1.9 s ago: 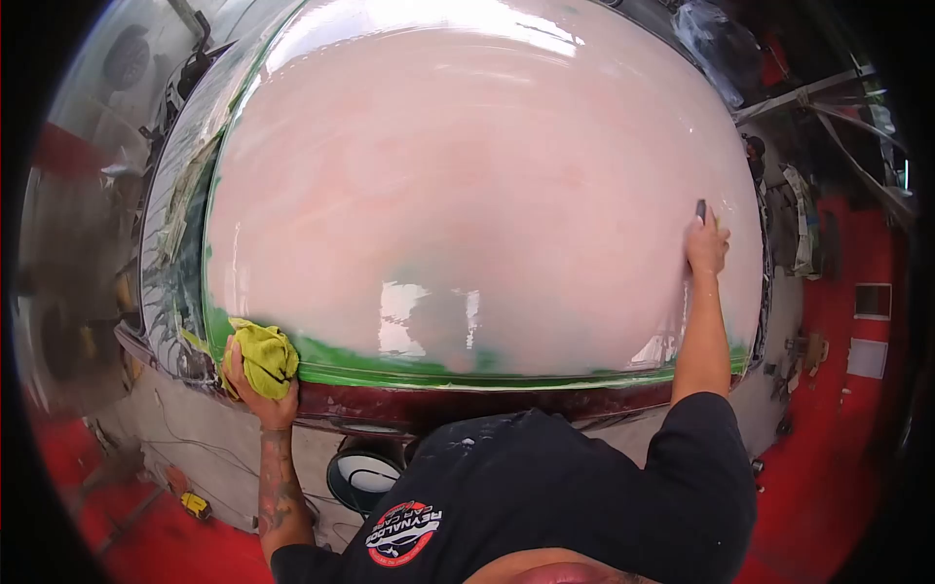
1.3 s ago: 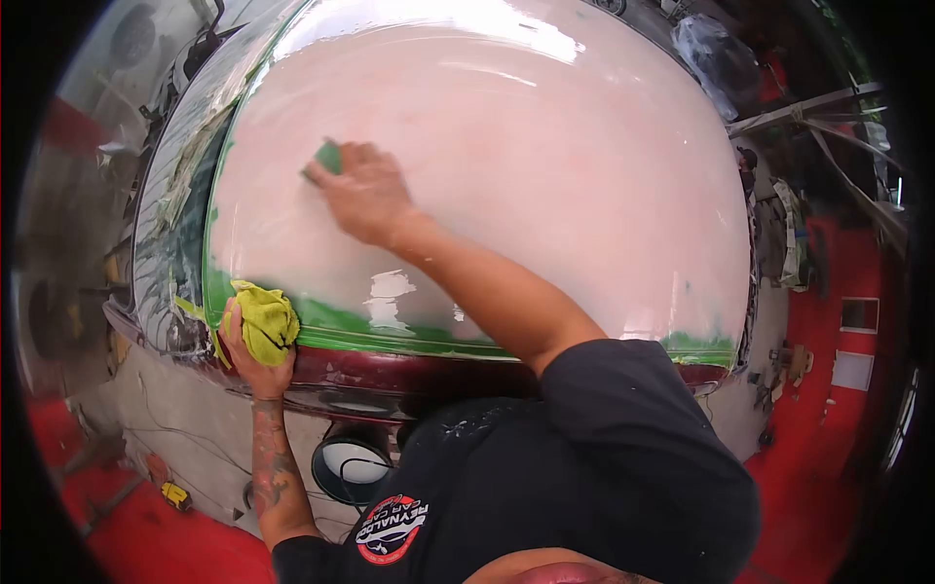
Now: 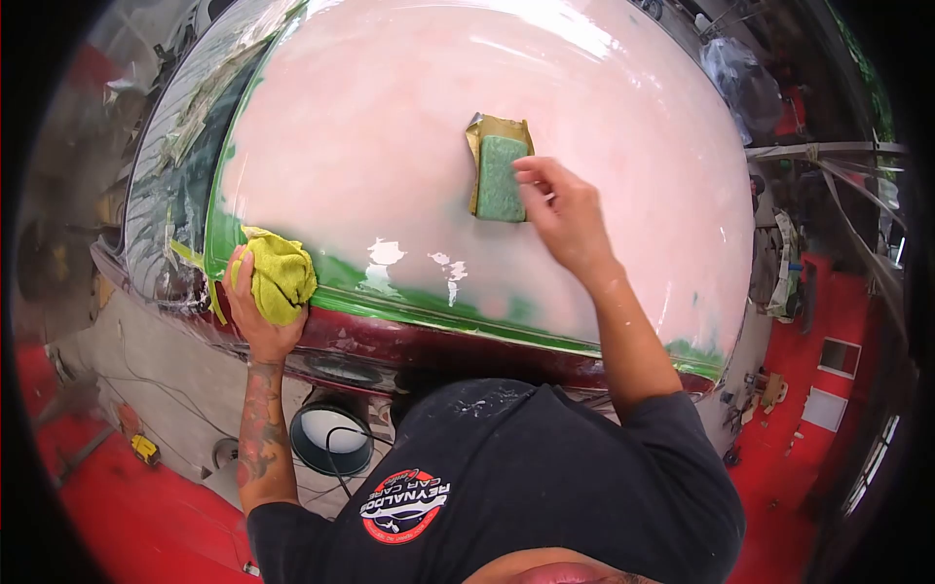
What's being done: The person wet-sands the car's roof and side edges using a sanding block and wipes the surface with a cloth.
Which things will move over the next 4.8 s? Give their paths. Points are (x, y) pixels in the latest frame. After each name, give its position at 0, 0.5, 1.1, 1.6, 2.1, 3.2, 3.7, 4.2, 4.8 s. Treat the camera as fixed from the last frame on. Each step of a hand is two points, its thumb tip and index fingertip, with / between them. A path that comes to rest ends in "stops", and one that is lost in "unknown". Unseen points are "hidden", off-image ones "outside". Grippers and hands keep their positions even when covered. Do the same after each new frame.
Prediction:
green sanding block with sandpaper: (501, 174) (503, 163) (500, 161) (508, 142) (671, 232) (461, 220) (713, 274) (297, 152) (711, 195)
right hand: (528, 191)/(525, 161) (498, 213)/(490, 157) (488, 193)/(502, 152) (487, 173)/(519, 143) (654, 246)/(664, 236) (482, 258)/(473, 221) (698, 276)/(710, 267) (314, 167)/(303, 145) (703, 195)/(712, 190)

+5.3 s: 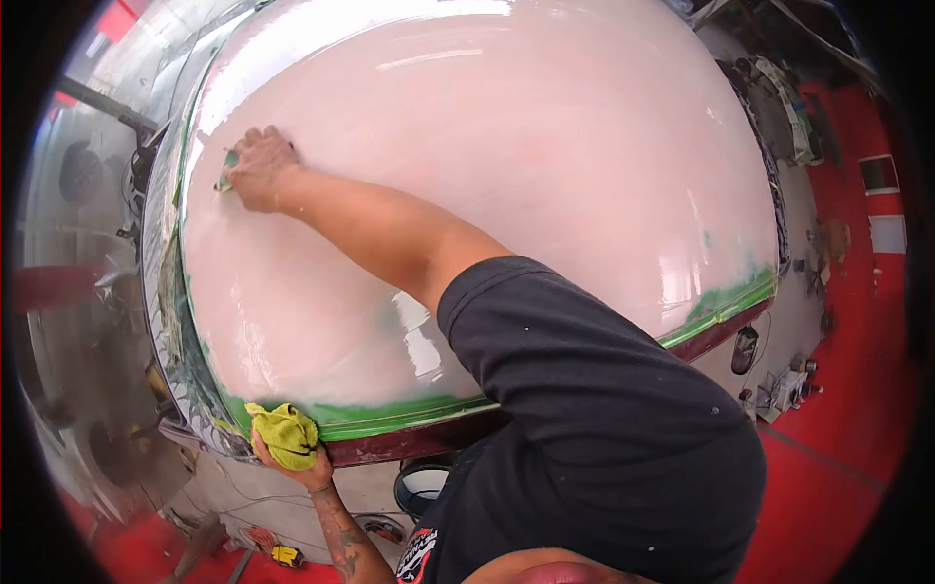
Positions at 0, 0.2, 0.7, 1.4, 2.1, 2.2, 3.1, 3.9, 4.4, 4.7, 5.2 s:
yellow microfiber cloth: (286, 435) (285, 435) (287, 434) (286, 433) (284, 431) (283, 431) (289, 432) (267, 416) (236, 426) (267, 439) (267, 440)
green sanding block with sandpaper: (234, 165) (435, 34) (588, 46) (707, 143) (394, 282) (560, 210) (457, 356) (203, 298) (199, 251) (207, 291) (187, 172)
left hand: (312, 436)/(253, 433) (312, 437)/(252, 433) (313, 437)/(254, 432) (310, 433)/(254, 431) (305, 432)/(252, 429) (305, 432)/(253, 429) (307, 431)/(254, 430) (276, 411)/(243, 412) (248, 417)/(217, 423) (287, 435)/(246, 444) (289, 436)/(246, 445)
right hand: (255, 171)/(248, 165) (453, 51)/(438, 40) (588, 63)/(592, 51) (692, 144)/(697, 129) (423, 307)/(393, 289) (575, 246)/(557, 215) (492, 364)/(445, 370) (222, 307)/(203, 304) (212, 259)/(199, 254) (223, 301)/(211, 294) (187, 180)/(184, 168)

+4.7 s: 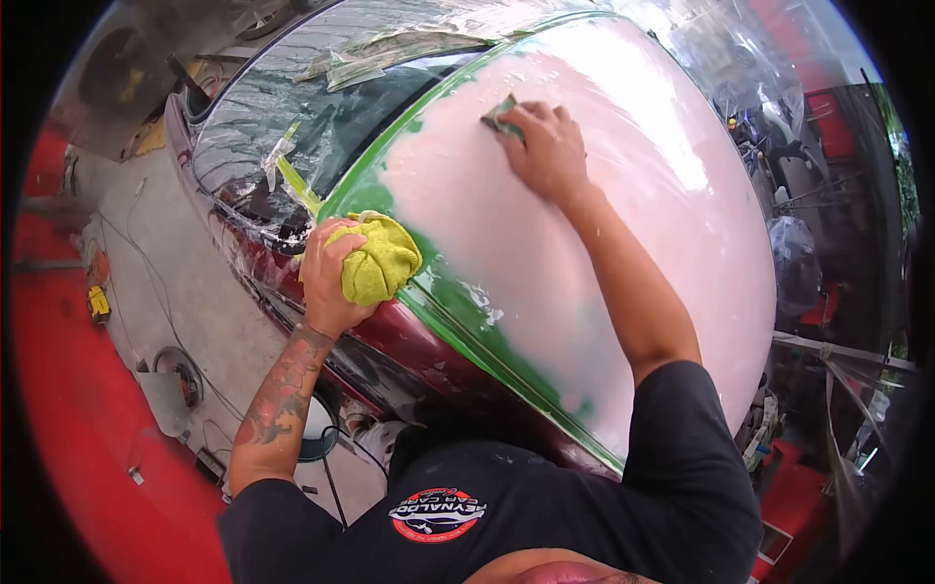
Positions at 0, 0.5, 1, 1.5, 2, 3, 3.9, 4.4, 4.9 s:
green sanding block with sandpaper: (505, 118) (558, 46) (481, 86) (453, 250) (430, 227) (524, 56) (544, 71) (546, 78) (530, 282)
right hand: (506, 142)/(501, 123) (554, 50)/(556, 40) (485, 105)/(476, 88) (459, 263)/(432, 243) (439, 230)/(410, 206) (524, 65)/(523, 50) (547, 85)/(543, 67) (551, 92)/(548, 73) (539, 287)/(522, 258)

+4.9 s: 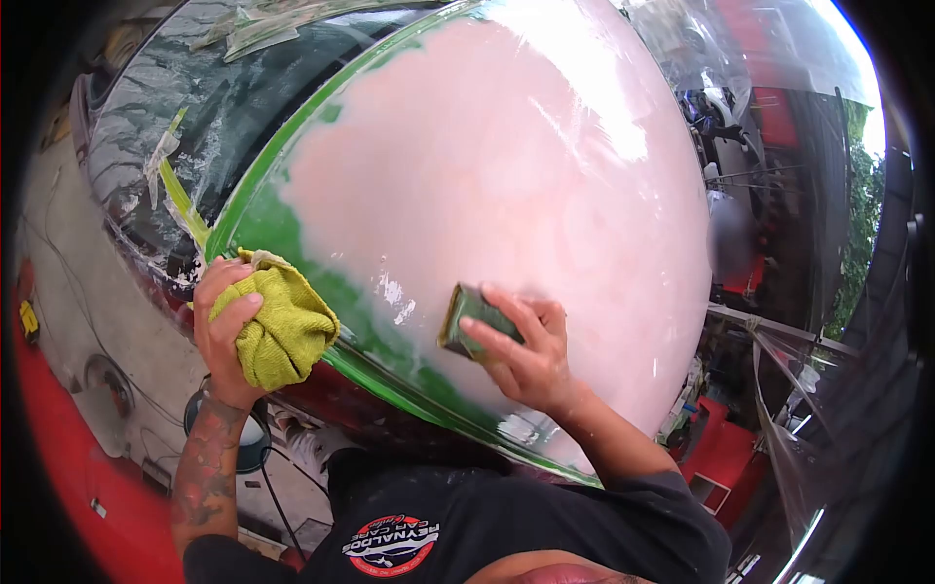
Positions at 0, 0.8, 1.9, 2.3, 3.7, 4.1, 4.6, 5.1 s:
green sanding block with sandpaper: (479, 323) (506, 325) (543, 44) (431, 308) (304, 204) (345, 155) (341, 163) (338, 157)
right hand: (489, 324)/(471, 298) (509, 333)/(502, 305) (541, 54)/(543, 35) (450, 315)/(430, 282) (322, 224)/(294, 191) (354, 181)/(347, 139) (344, 182)/(340, 136) (346, 189)/(341, 133)

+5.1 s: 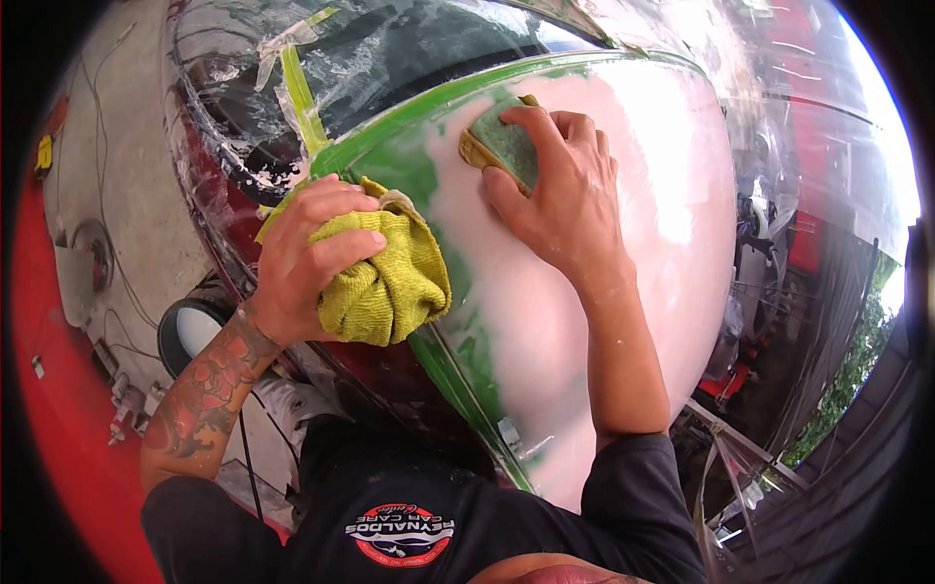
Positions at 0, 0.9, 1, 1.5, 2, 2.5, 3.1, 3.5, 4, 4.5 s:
green sanding block with sandpaper: (505, 142) (545, 98) (507, 107) (493, 118) (561, 87) (667, 72) (629, 74) (659, 70) (440, 150) (662, 77)
right hand: (500, 174)/(517, 122) (528, 114)/(528, 77) (499, 130)/(499, 94) (507, 133)/(496, 93) (567, 109)/(559, 70) (666, 79)/(663, 64) (635, 89)/(633, 65) (661, 78)/(658, 64) (451, 185)/(434, 131) (672, 80)/(667, 71)

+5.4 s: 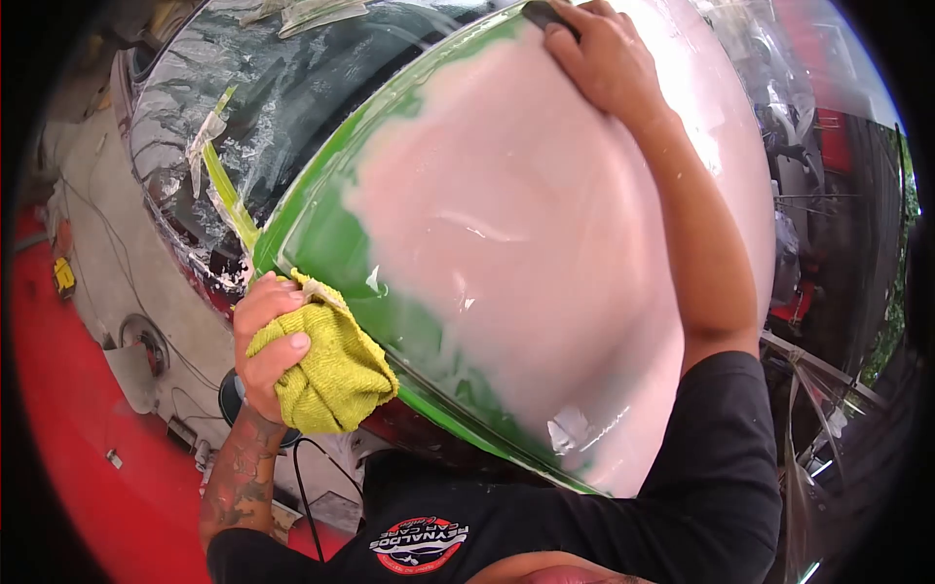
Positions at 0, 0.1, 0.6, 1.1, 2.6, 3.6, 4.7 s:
yellow microfiber cloth: (332, 361) (332, 361) (325, 358) (323, 363) (323, 362) (316, 365) (262, 356)
green sanding block with sandpaper: (549, 18) (599, 10) (429, 116) (575, 17) (372, 158) (377, 325) (387, 346)
left hand: (338, 354)/(299, 336) (332, 351)/(298, 336) (347, 354)/(294, 332) (340, 358)/(292, 337) (348, 362)/(289, 337) (347, 360)/(281, 335) (316, 350)/(218, 316)
right hand: (561, 29)/(558, 3) (610, 15)/outside (434, 152)/(419, 98) (580, 29)/(578, 6) (384, 192)/(359, 156) (395, 345)/(342, 312) (395, 355)/(344, 323)

